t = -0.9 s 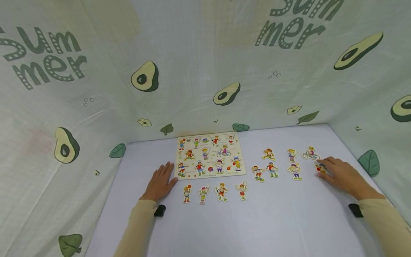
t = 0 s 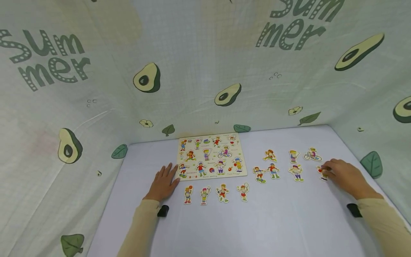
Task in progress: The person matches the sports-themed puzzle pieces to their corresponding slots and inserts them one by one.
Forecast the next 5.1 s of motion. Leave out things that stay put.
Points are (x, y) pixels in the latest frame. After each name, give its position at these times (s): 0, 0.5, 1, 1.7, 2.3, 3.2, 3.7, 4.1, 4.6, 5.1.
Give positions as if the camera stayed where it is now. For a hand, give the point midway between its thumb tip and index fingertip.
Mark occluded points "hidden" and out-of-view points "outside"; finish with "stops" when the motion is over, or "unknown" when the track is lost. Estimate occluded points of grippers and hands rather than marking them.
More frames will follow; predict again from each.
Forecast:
puzzle piece of child in blue cap with red ball: (324, 172) (321, 171) (309, 165) (281, 161) (263, 161) (241, 164) stops
right hand: (329, 174) (328, 172) (315, 166) (284, 162) (264, 160) (243, 163) (239, 164) (240, 165) (240, 164) (251, 163)

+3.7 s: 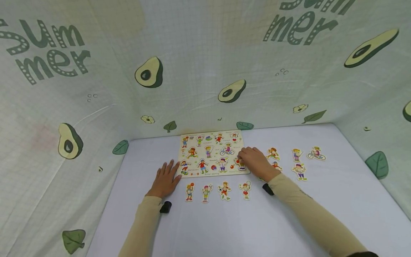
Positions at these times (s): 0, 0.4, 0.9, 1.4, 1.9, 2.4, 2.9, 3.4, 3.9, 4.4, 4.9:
puzzle piece of child in purple trousers: (300, 171) (300, 171) (300, 171) (300, 171) (300, 171) (300, 171) (300, 171) (300, 171) (299, 172) (296, 168) (282, 165)
right hand: (242, 162) (242, 163) (242, 162) (254, 161) (272, 164) (292, 168) (303, 171) (304, 173) (303, 172) (300, 167) (284, 164)

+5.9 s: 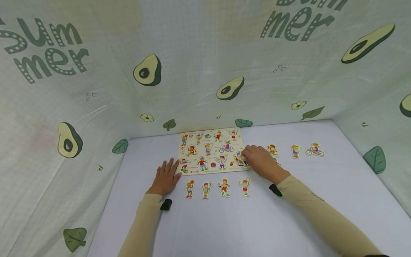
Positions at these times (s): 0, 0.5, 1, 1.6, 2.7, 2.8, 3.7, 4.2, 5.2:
puzzle piece of child in purple trousers: (245, 160) (235, 159) (229, 160) (223, 160) stops
right hand: (246, 159) (235, 159) (229, 160) (223, 160) (221, 160) (222, 160) (253, 159) (271, 161) (281, 167)

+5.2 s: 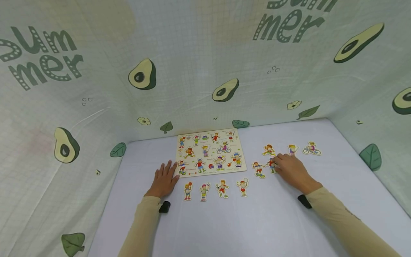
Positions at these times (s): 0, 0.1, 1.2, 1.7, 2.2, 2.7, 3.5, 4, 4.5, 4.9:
puzzle piece of skater in red shirt and blue trousers: (273, 166) (273, 166) (273, 163) (265, 161) (255, 160) (240, 160) (218, 160) (207, 157) (203, 161) (200, 164)
right hand: (278, 167) (278, 166) (277, 163) (269, 161) (257, 159) (243, 159) (218, 160) (208, 159) (203, 161) (200, 164)

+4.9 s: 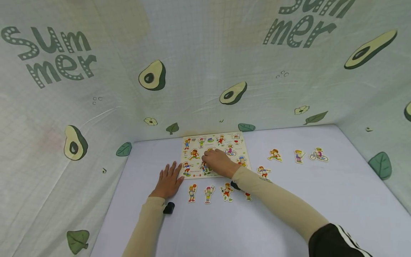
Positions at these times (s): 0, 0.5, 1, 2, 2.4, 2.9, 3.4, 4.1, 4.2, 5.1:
right hand: (206, 166) (205, 168) (204, 169) (223, 164) (244, 164) (263, 166) (270, 170) (265, 175) (265, 175) (258, 167)

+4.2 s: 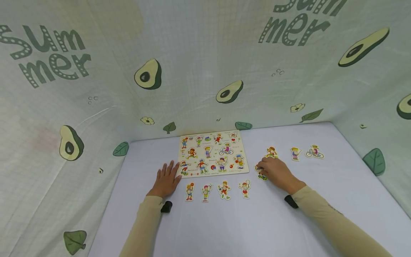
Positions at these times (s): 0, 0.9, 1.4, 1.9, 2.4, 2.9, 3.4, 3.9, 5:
puzzle piece of child on green skateboard: (261, 172) (255, 165) (243, 161) (231, 160) (220, 162) (206, 162) (196, 163) (187, 166) (183, 168)
right hand: (262, 173) (255, 165) (243, 163) (230, 162) (218, 163) (205, 163) (193, 165) (186, 167) (182, 166)

